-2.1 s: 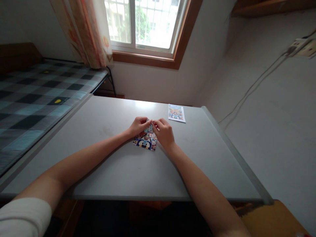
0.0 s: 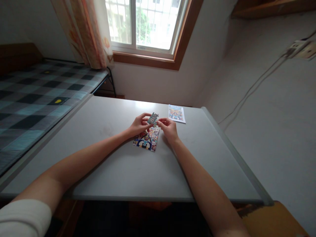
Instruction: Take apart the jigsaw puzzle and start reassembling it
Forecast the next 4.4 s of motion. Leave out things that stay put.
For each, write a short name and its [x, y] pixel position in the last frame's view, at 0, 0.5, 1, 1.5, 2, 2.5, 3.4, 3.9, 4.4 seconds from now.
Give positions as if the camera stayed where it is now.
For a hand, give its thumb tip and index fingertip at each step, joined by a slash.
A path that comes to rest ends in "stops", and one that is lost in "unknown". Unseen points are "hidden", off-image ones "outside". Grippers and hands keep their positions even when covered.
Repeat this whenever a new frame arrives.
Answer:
left hand: [155, 126]/[153, 118] [154, 123]/[152, 116] [154, 123]/[152, 115] [155, 125]/[153, 116] [156, 126]/[154, 125] [156, 127]/[155, 125] [155, 126]/[153, 124] [156, 128]/[155, 125] [154, 123]/[149, 128]

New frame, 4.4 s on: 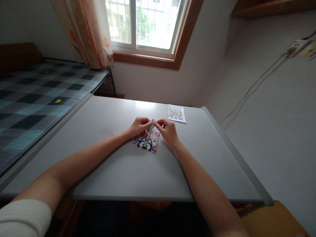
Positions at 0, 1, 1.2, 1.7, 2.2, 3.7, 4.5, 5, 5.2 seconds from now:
right hand: [153, 123]/[155, 126] [156, 123]/[158, 127] [154, 125]/[156, 129] [157, 123]/[159, 128] [166, 120]/[166, 125] [156, 122]/[155, 122] stops

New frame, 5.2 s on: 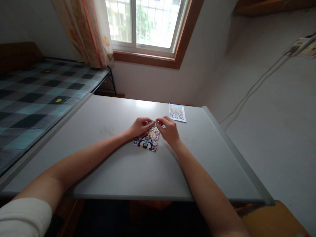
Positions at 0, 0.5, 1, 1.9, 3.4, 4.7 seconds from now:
right hand: [156, 122]/[155, 123] [162, 120]/[162, 119] [157, 121]/[158, 123] [156, 122]/[157, 124] [156, 122]/[155, 124] [151, 126]/[152, 128]

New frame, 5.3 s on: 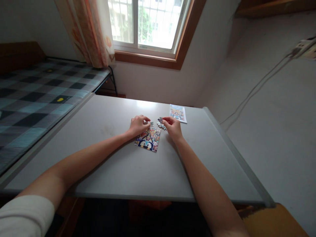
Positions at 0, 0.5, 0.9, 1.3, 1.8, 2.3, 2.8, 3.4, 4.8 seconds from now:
large colorful jigsaw puzzle section: [148, 140] [148, 140] [148, 140] [148, 140] [147, 142] [150, 136] [153, 128] stops
left hand: [150, 124]/[149, 122] [155, 123]/[154, 125] [152, 122]/[153, 122] [147, 121]/[151, 118] [149, 122]/[152, 120] [153, 119]/[154, 115] [154, 121]/[152, 120] stops
right hand: [162, 120]/[161, 120] [157, 123]/[156, 122] [162, 122]/[160, 122] [155, 130]/[156, 128] [154, 134]/[157, 131] [156, 124]/[157, 122] [160, 121]/[161, 118] [158, 122]/[160, 120] [163, 118]/[168, 127]

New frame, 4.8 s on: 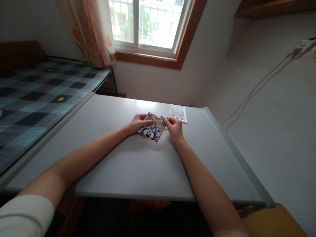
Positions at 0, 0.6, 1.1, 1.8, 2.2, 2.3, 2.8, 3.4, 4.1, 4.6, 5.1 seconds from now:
large colorful jigsaw puzzle section: [153, 128] [153, 129] [154, 130] [155, 137] stops
left hand: [154, 122]/[154, 120] [155, 124]/[155, 122] [156, 125]/[154, 114] [153, 121]/[152, 124] [156, 124]/[155, 125] [156, 124]/[154, 125] [155, 123]/[154, 125] stops
right hand: [163, 117]/[168, 126] [164, 117]/[163, 120] [163, 119]/[162, 121] [160, 120]/[160, 119] [156, 124]/[157, 123] [156, 124]/[157, 123] [156, 122]/[157, 122] [157, 122]/[158, 122] [161, 117]/[158, 119] [157, 121]/[158, 124] [157, 121]/[158, 123]

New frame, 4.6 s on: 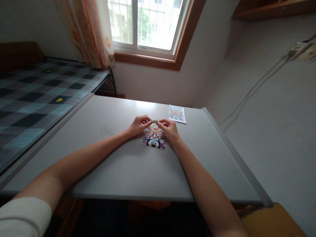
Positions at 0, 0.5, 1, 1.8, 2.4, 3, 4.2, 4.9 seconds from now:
large colorful jigsaw puzzle section: [154, 138] [154, 138] [154, 138] [154, 138] [154, 138] [153, 140] [150, 130] [150, 131]
small strip of jigsaw pieces: [155, 121] [155, 121] [156, 121] [163, 120] hidden hidden hidden hidden
left hand: [154, 122]/[151, 125] [154, 122]/[151, 125] [154, 122]/[152, 125] [151, 121]/[152, 121] [157, 137]/[157, 128] [156, 140]/[156, 129] [152, 122]/[151, 123] [153, 122]/[151, 123]
right hand: [156, 122]/[157, 124] [156, 122]/[157, 124] [157, 121]/[158, 124] [163, 120]/[163, 124] [162, 123]/[163, 126] [159, 123]/[162, 131] [159, 121]/[160, 123] [162, 121]/[162, 125]

